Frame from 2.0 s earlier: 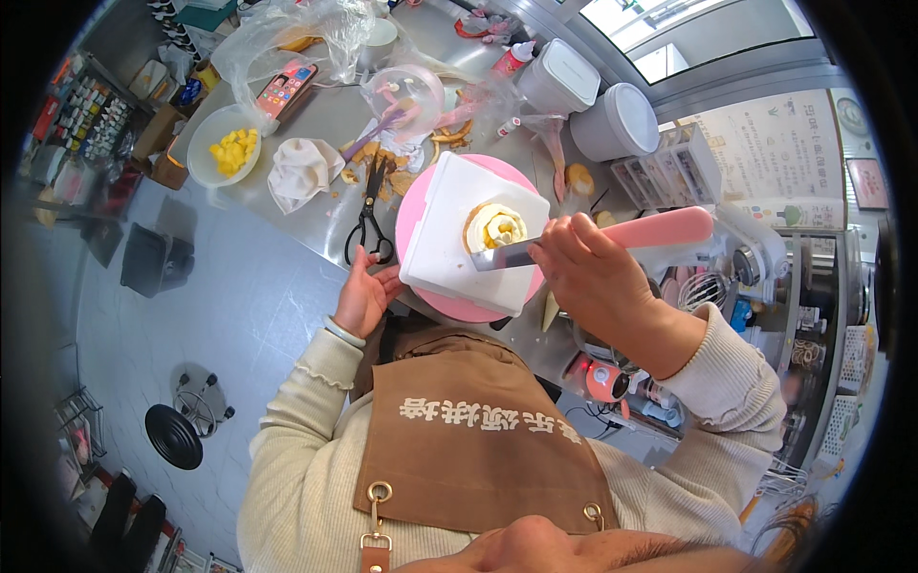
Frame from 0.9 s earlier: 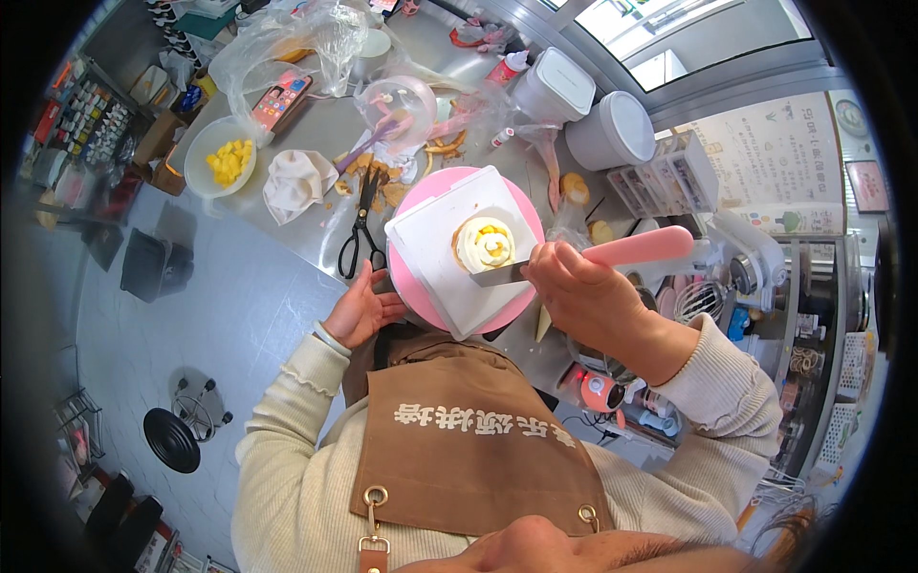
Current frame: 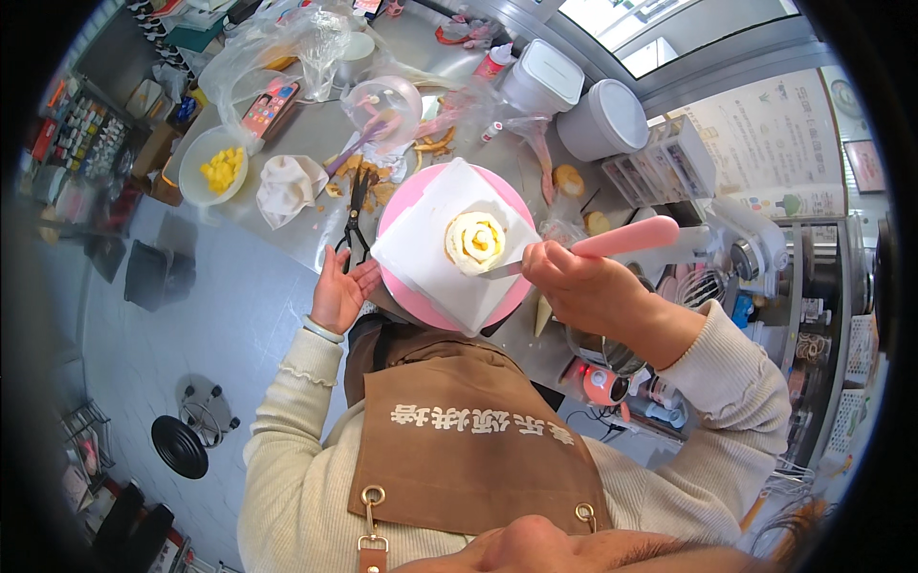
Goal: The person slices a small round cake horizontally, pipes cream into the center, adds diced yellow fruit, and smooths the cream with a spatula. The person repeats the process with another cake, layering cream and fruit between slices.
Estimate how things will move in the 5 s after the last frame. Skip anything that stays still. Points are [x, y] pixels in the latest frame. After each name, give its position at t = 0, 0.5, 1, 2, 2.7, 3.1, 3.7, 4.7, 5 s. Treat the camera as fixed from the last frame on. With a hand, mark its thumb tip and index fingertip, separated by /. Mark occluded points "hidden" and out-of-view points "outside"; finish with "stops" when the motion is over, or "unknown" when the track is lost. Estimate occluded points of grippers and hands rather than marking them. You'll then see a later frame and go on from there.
pink-handled icing spatula: [574, 252] [596, 288] [569, 315] [536, 313] [558, 322] [541, 312] [547, 327] [539, 317] [534, 316]
left hand: [327, 247]/[355, 251] [340, 260]/[360, 258] [417, 278]/[416, 248] [436, 266]/[455, 231] [438, 269]/[455, 243] [447, 277]/[466, 240] [439, 272]/[435, 219] [361, 249]/[331, 221] [382, 258]/[359, 220]
right hand: [572, 280]/[560, 264] [613, 307]/[595, 281] [572, 334]/[568, 310] [538, 332]/[533, 307] [559, 336]/[553, 308] [537, 332]/[536, 308] [545, 343]/[546, 318] [527, 339]/[531, 313] [526, 339]/[530, 313]

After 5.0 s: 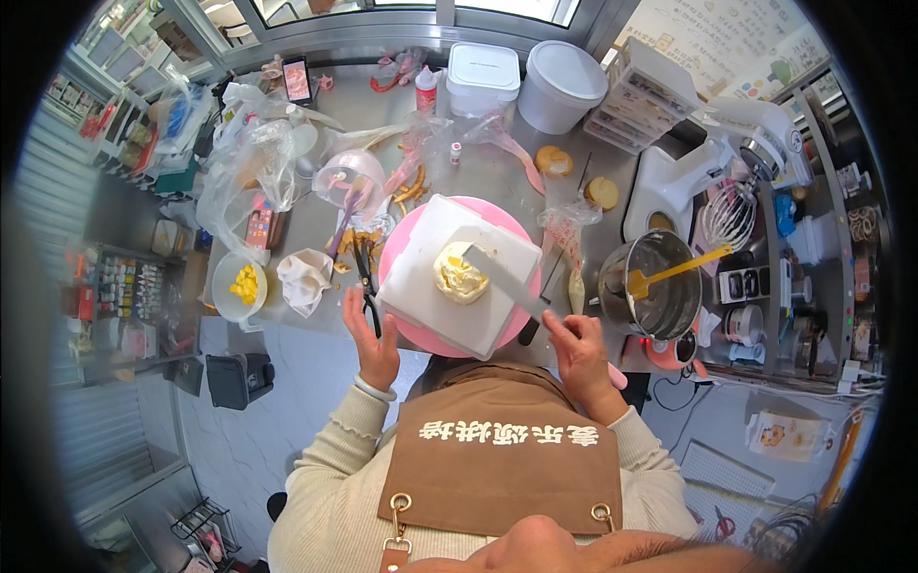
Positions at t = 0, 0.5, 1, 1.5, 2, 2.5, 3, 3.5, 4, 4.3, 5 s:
pink-handled icing spatula: [549, 317] [544, 318] [558, 314] [549, 307] [541, 325] [537, 328] [548, 324] [510, 332] [628, 358] [620, 406] [666, 382]
left hand: [390, 315]/[361, 290] [462, 315]/[460, 284] [470, 312]/[462, 279] [468, 317]/[456, 291] [457, 316]/[448, 290] [455, 321]/[443, 294] [451, 321]/[442, 294] [441, 325]/[434, 296] [463, 332]/[465, 300] [480, 331]/[487, 301] [580, 270]/[605, 292]
right hand: [551, 341]/[542, 316] [552, 337]/[539, 312] [559, 335]/[550, 311] [548, 330]/[538, 307] [546, 338]/[535, 314] [541, 345]/[531, 322] [541, 348]/[533, 323] [513, 350]/[506, 325] [613, 384]/[628, 365] [610, 421]/[623, 404] [660, 400]/[662, 384]

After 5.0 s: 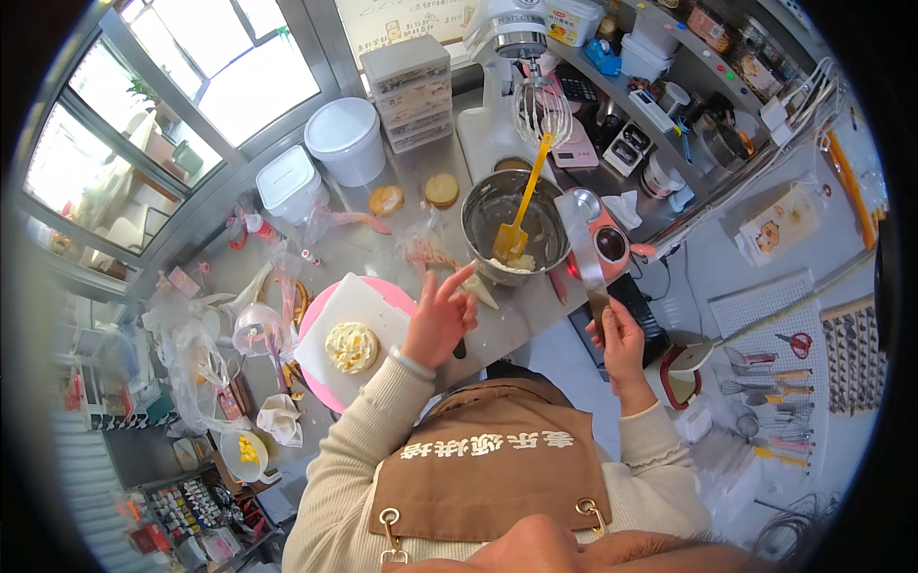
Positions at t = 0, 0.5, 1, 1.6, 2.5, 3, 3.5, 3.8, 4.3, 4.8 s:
pink-handled icing spatula: [598, 295] [595, 278] [587, 270] [571, 230] [531, 215] [543, 216] stops
white cloth: [280, 420] [280, 420] [280, 420] [280, 420] [280, 420] [284, 414] [261, 446] [260, 441] [266, 426] [285, 420]
left hand: [429, 278]/[470, 275] [475, 289]/[477, 262] [461, 266]/[480, 265] [455, 293]/[464, 253] [403, 395]/[386, 379] [298, 425]/[285, 431] [262, 452]/[260, 440] [278, 446]/[275, 437] [272, 433]/[266, 430] [291, 432]/[269, 432]
right hand: [604, 315]/[597, 300] [606, 291]/[597, 276] [601, 280]/[592, 265] [583, 250]/[575, 227] [541, 231]/[528, 205] [445, 333]/[425, 312] [255, 441]/[257, 421] [251, 438]/[267, 436] [237, 405]/[215, 373] [436, 181]/[459, 172]

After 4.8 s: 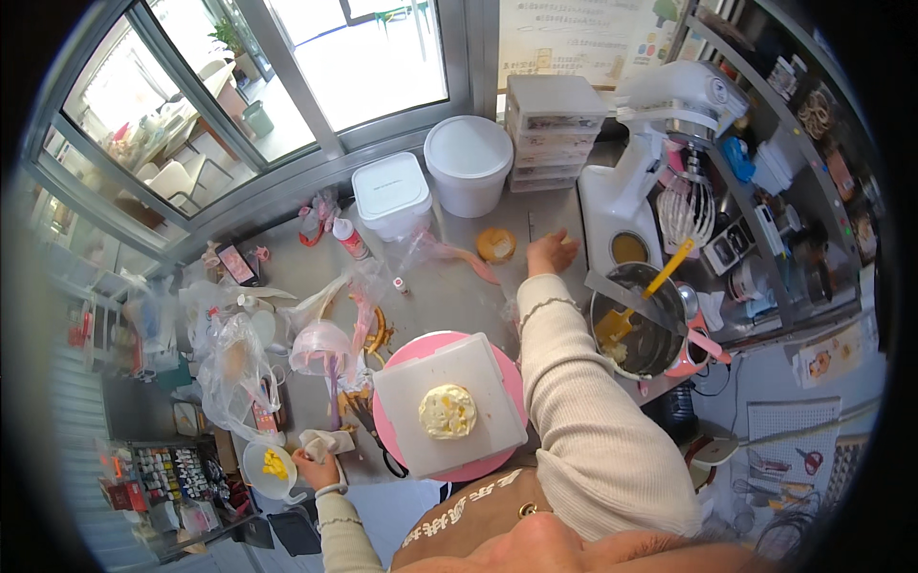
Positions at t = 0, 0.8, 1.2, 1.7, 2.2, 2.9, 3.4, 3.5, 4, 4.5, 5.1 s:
round sponge cake slice: [554, 245] [553, 241] [547, 242] [546, 243] [491, 222] [430, 430] [438, 425] [439, 420] [444, 413] stops
left hand: [324, 453]/[300, 448] [357, 481]/[335, 468] [357, 473]/[339, 462] [362, 475]/[346, 463] [365, 417]/[352, 396] [412, 408]/[408, 380] [422, 399]/[426, 382] [426, 391]/[431, 375] [440, 384]/[445, 373] [443, 436]/[426, 378] [445, 426]/[436, 379]
right hand: [545, 233]/[570, 230] [542, 244]/[569, 230] [533, 245]/[568, 232] [534, 247]/[553, 238] [485, 215]/[495, 196] [437, 430]/[425, 387] [454, 396]/[442, 378] [455, 393]/[445, 375] [460, 397]/[459, 377] [464, 413]/[455, 379] [460, 391]/[453, 376]

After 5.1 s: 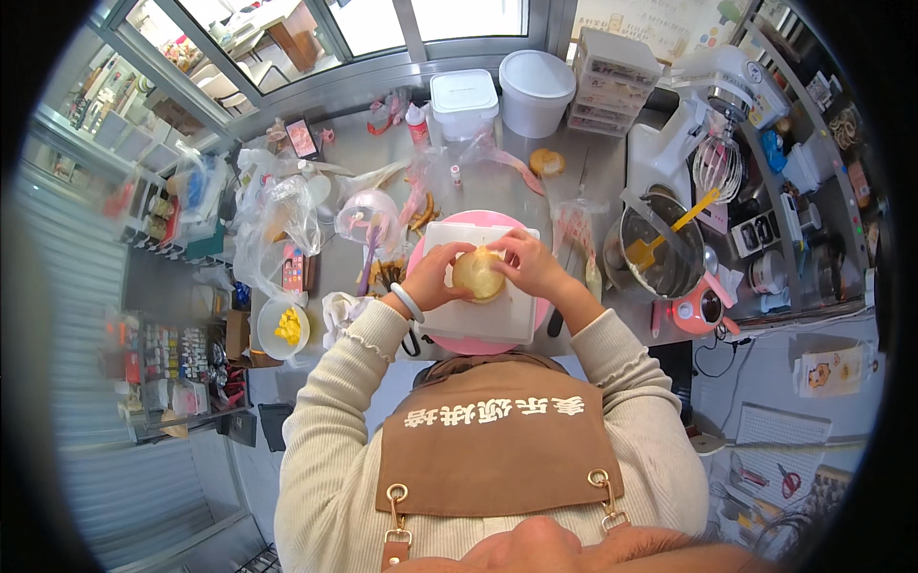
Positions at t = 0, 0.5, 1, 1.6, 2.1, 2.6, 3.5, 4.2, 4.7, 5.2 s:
round sponge cake slice: [479, 274] [479, 277] [484, 275] [481, 270] [481, 270] [481, 270] [511, 279] stops
piping bag of white cream: [587, 255] [587, 255] [587, 255] [574, 238] [581, 194] [565, 324] [540, 250] [545, 242] [548, 234] [552, 233]
left hand: [471, 299]/[475, 248] [475, 287]/[475, 263] [478, 289]/[483, 266] [484, 320]/[487, 268] [522, 261]/[519, 204] [557, 357]/[556, 342] [409, 334]/[447, 331] [403, 333]/[439, 335] stops
right hand: [493, 267]/[490, 251] [488, 264]/[481, 253] [512, 245]/[505, 239] [580, 247]/[588, 245] [559, 243]/[554, 246] [536, 306]/[578, 264] [545, 230]/[530, 276] [546, 222]/[536, 272] [547, 218]/[539, 266] [546, 218]/[543, 266]

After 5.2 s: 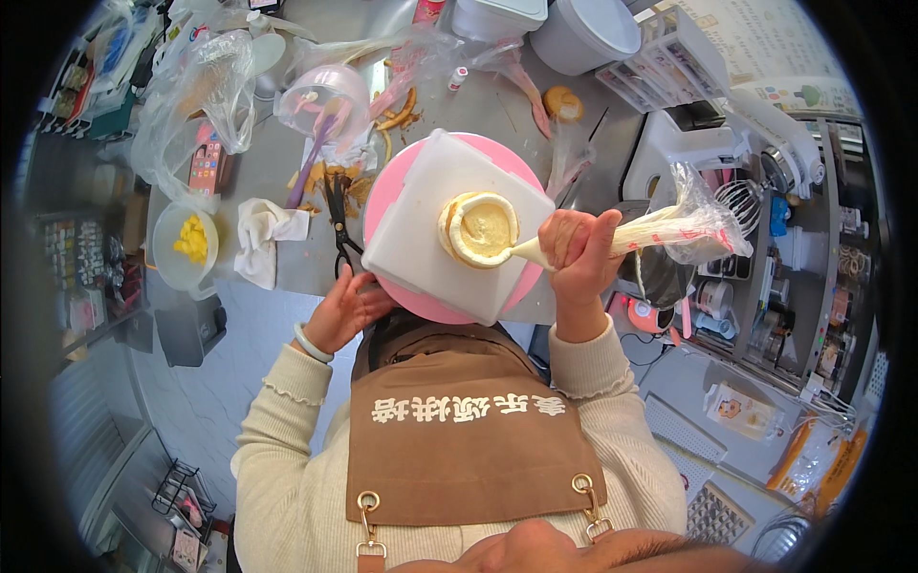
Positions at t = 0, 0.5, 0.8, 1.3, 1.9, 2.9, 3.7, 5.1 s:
small round cake with cream and fruit: [476, 231] [474, 232] [474, 231] [475, 228] [481, 238] [474, 221] [481, 225] [455, 214]
round sponge cake slice: [482, 228] [480, 231] [477, 230] [478, 225] [486, 236] [478, 219] [485, 223] [455, 213]
piping bag of white cream: [620, 239] [620, 238] [620, 232] [621, 223] [641, 227] [579, 202] [575, 198] [562, 130]
left hand: [346, 262]/[385, 271] [332, 256]/[379, 262] [321, 250]/[364, 251] [342, 266]/[387, 274] [400, 252]/[373, 169] [349, 267]/[366, 261] [371, 279]/[398, 275] [353, 269]/[365, 253]
right hand: [619, 217]/[580, 262] [618, 217]/[580, 258] [611, 210]/[577, 252] [605, 198]/[574, 240] [578, 246]/[552, 264] [550, 176]/[512, 225] [508, 163]/[508, 213] [630, 292]/[623, 266]

